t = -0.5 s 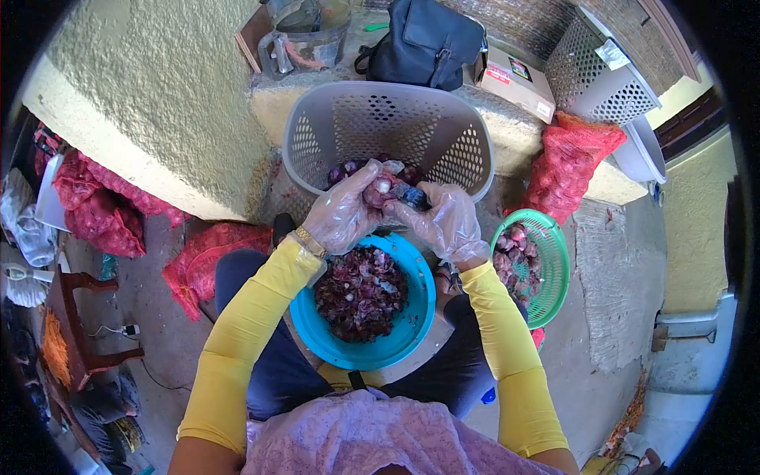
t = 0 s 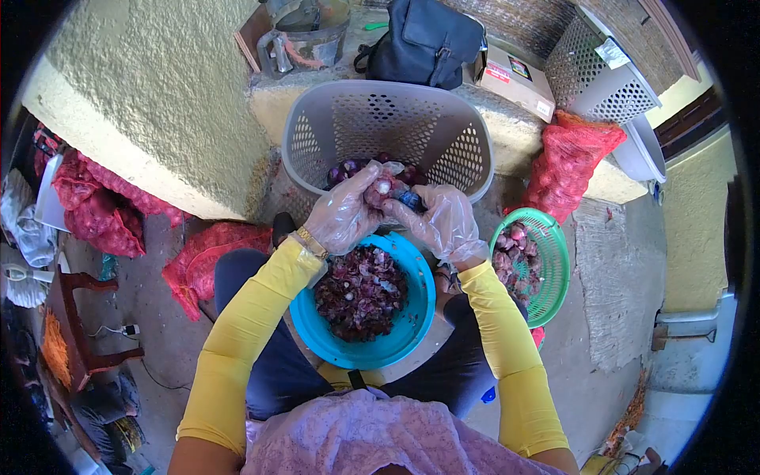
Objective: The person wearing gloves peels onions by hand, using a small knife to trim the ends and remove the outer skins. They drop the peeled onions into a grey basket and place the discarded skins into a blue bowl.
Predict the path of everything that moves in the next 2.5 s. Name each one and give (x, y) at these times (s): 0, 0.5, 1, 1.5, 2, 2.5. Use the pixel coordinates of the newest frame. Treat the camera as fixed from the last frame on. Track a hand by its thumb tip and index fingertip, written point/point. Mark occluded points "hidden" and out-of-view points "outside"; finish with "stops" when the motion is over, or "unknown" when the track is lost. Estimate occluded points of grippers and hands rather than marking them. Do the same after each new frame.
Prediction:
small knife with dark blue handle: (407, 198) (405, 211) (405, 209) (407, 203) (404, 207) (394, 236)
left hand: (373, 163)/(401, 166) (376, 166)/(401, 175) (368, 159)/(396, 170) (374, 164)/(397, 179) (370, 168)/(386, 173) (372, 162)/(396, 171)
right hand: (387, 209)/(405, 202) (386, 219)/(407, 211) (385, 239)/(412, 216) (388, 222)/(416, 206) (386, 220)/(415, 210) (383, 257)/(401, 227)

